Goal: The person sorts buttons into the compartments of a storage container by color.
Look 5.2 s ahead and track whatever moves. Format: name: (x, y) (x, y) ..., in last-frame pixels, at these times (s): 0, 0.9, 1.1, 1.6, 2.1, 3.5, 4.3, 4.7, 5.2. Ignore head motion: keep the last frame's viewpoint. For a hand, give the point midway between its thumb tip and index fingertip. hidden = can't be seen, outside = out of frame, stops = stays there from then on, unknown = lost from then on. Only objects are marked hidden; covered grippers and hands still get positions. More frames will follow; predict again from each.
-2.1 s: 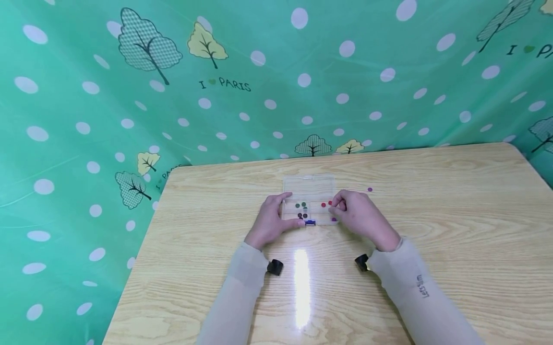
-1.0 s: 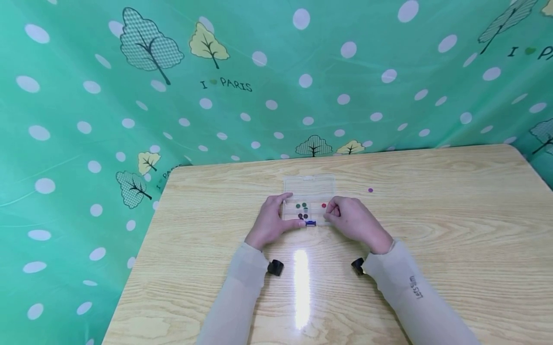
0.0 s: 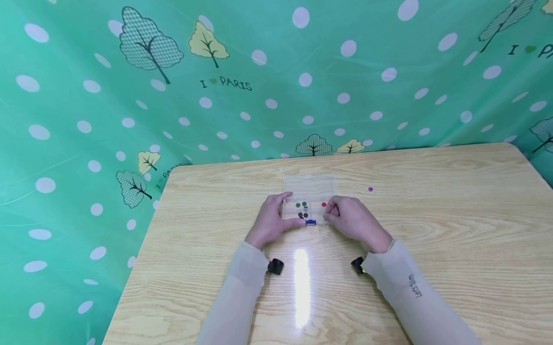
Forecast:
right hand: (324, 217) (329, 207) (333, 204) (347, 195) (354, 189) (362, 189) (369, 188) stops

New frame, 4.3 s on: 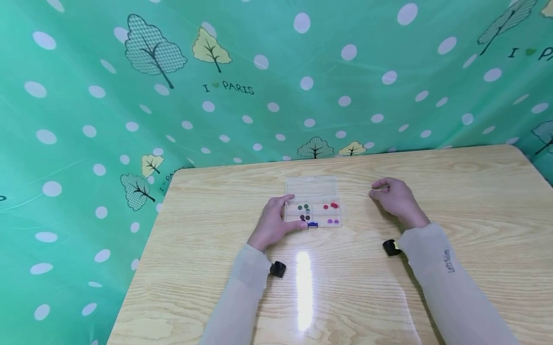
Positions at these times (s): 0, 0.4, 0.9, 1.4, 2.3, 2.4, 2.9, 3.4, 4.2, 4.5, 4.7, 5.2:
small purple button: hidden (372, 191) (372, 191) (371, 192) (370, 193) (369, 193) (367, 193) (363, 191) (355, 194) (351, 196) (348, 199) (343, 203)
right hand: (371, 190) (371, 191) (371, 192) (370, 194) (369, 194) (369, 194) (366, 194) (362, 192) (356, 195) (352, 197) (350, 200) (342, 205)

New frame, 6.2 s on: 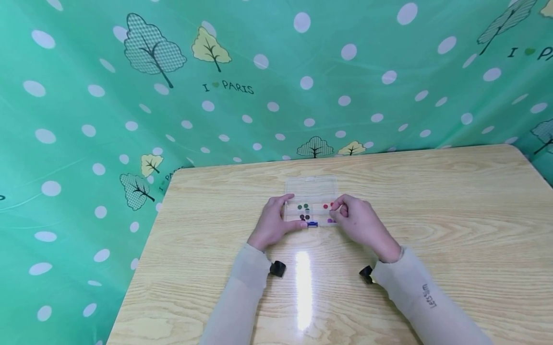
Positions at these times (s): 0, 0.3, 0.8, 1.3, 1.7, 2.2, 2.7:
small purple button: (331, 211) (327, 214) (326, 217) stops

